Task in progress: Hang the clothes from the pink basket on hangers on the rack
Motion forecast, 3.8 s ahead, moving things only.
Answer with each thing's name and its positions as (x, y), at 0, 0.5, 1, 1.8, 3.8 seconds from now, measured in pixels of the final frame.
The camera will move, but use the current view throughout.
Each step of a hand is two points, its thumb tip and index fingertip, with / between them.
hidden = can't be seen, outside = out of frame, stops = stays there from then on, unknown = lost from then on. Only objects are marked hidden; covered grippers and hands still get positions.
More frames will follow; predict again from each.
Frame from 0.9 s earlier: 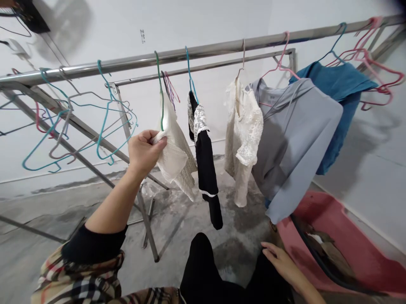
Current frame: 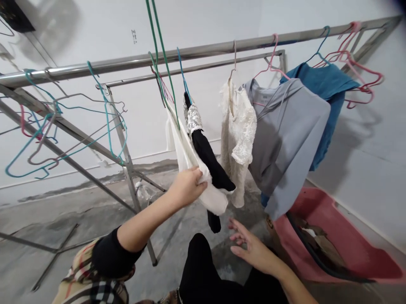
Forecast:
white ribbed top: (193, 160) (179, 159) (180, 159) (195, 172) (328, 241)
black top with lace collar: (204, 150) (204, 150) (204, 150) (204, 150) (205, 160)
green hanger: (160, 68) (119, 94) (134, 92) (193, 61) (159, 103)
blue hanger: (184, 80) (184, 80) (184, 80) (184, 80) (189, 86)
left hand: (200, 184)/(194, 185) (164, 146)/(165, 143) (179, 143)/(174, 128) (172, 120)/(167, 106) (209, 119)/(206, 125)
right hand: (232, 247)/(230, 220) (235, 244)/(230, 223) (229, 238)/(224, 217) (190, 171)/(189, 164) (295, 178)/(294, 173)

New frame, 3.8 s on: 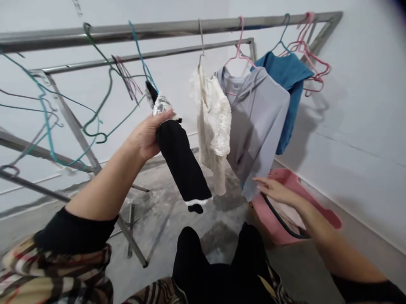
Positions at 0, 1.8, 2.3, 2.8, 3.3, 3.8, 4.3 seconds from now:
black top with lace collar: (178, 156) hidden outside (281, 201) stops
cream lace top: (213, 127) (213, 127) (218, 127) (215, 135) (198, 136) (205, 133) (205, 134)
blue hanger: (145, 72) (151, 81) stops
left hand: (175, 111)/(174, 118) (238, 95)/(220, 69) (225, 81)/(210, 94) (215, 93)/(197, 100) (205, 112)/(199, 115) (199, 108)/(192, 107) (190, 111)/(187, 109)

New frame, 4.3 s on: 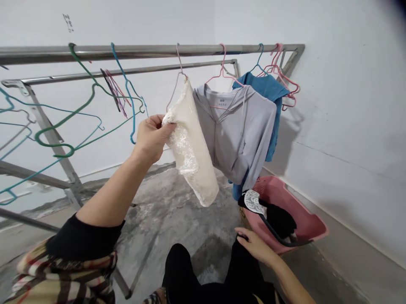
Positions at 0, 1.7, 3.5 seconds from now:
cream lace top: (190, 148) (301, 196) (297, 188)
pale pink wire hanger: (180, 78) (192, 82) (192, 82)
pink hanger: (222, 74) (222, 74) (221, 64)
left hand: (176, 125)/(173, 123) (195, 237)/(193, 229) unknown
right hand: (238, 238)/(234, 230) (289, 166)/(294, 158) (229, 129)/(225, 124)

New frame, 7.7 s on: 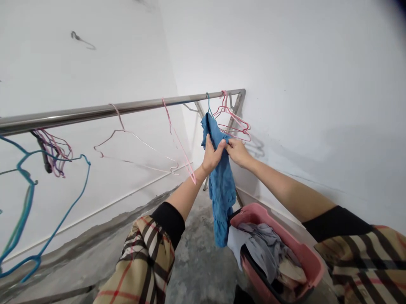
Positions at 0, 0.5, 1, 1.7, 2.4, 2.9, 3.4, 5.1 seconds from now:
blue dress: (220, 177) (221, 174) (220, 179) (217, 179) (225, 224) hidden hidden hidden
dark teal hanger: (209, 110) (210, 110) (208, 111) (206, 112) (206, 125) stops
left hand: (224, 141)/(210, 134) (220, 131)/(218, 135) (216, 129)/(212, 133) (214, 139)/(215, 139) (223, 184)/(224, 184) outside/(185, 303) outside unknown
right hand: (223, 143)/(228, 150) (221, 148)/(226, 152) (221, 148)/(225, 153) (220, 154)/(225, 159) unknown

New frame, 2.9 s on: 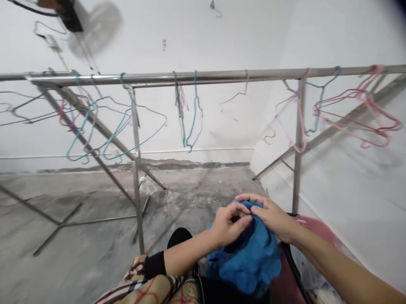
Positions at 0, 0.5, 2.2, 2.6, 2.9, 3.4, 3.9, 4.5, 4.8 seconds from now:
blue dress: (247, 249) (211, 240) (156, 248) (157, 246) (159, 247) (165, 246) (150, 245) (143, 241) (143, 243)
green hanger: (181, 114) (181, 114) (181, 114) (181, 114) (196, 111) (174, 113) (127, 118) stops
blue hanger: (195, 114) (195, 114) (195, 114) (195, 114) (209, 111) (226, 108) (242, 106) stops
turquoise hanger: (133, 122) (133, 122) (127, 122) (156, 123) (185, 124) (166, 127) (135, 132) stops
gray hanger: (105, 118) (105, 118) (94, 119) (144, 113) (194, 113) hidden hidden hidden hidden
turquoise hanger: (82, 122) (82, 122) (82, 122) (82, 122) (82, 122) (82, 122) (82, 122) (79, 126) (97, 123)
left hand: (252, 223)/(250, 216) (181, 214)/(189, 203) (132, 240)/(140, 232) (134, 237)/(141, 229) (139, 235)/(145, 228) (146, 232)/(152, 225) (140, 226)/(149, 224) (130, 230)/(139, 227) (127, 232)/(137, 229)
right hand: (250, 211)/(236, 200) (216, 215)/(194, 209) (79, 123)/(79, 126) (148, 120)/(145, 121) (201, 119)/(198, 119) unknown

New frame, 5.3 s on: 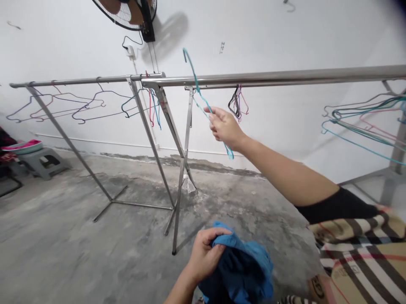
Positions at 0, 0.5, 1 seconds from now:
blue dress: (240, 269) (243, 253) (288, 253)
turquoise hanger: (206, 106) (266, 210) (309, 207)
left hand: (225, 240)/(231, 236) (232, 214)/(233, 210) (262, 222)/(267, 216)
right hand: (210, 114)/(203, 111) (266, 214)/(268, 213) (311, 221)/(310, 224)

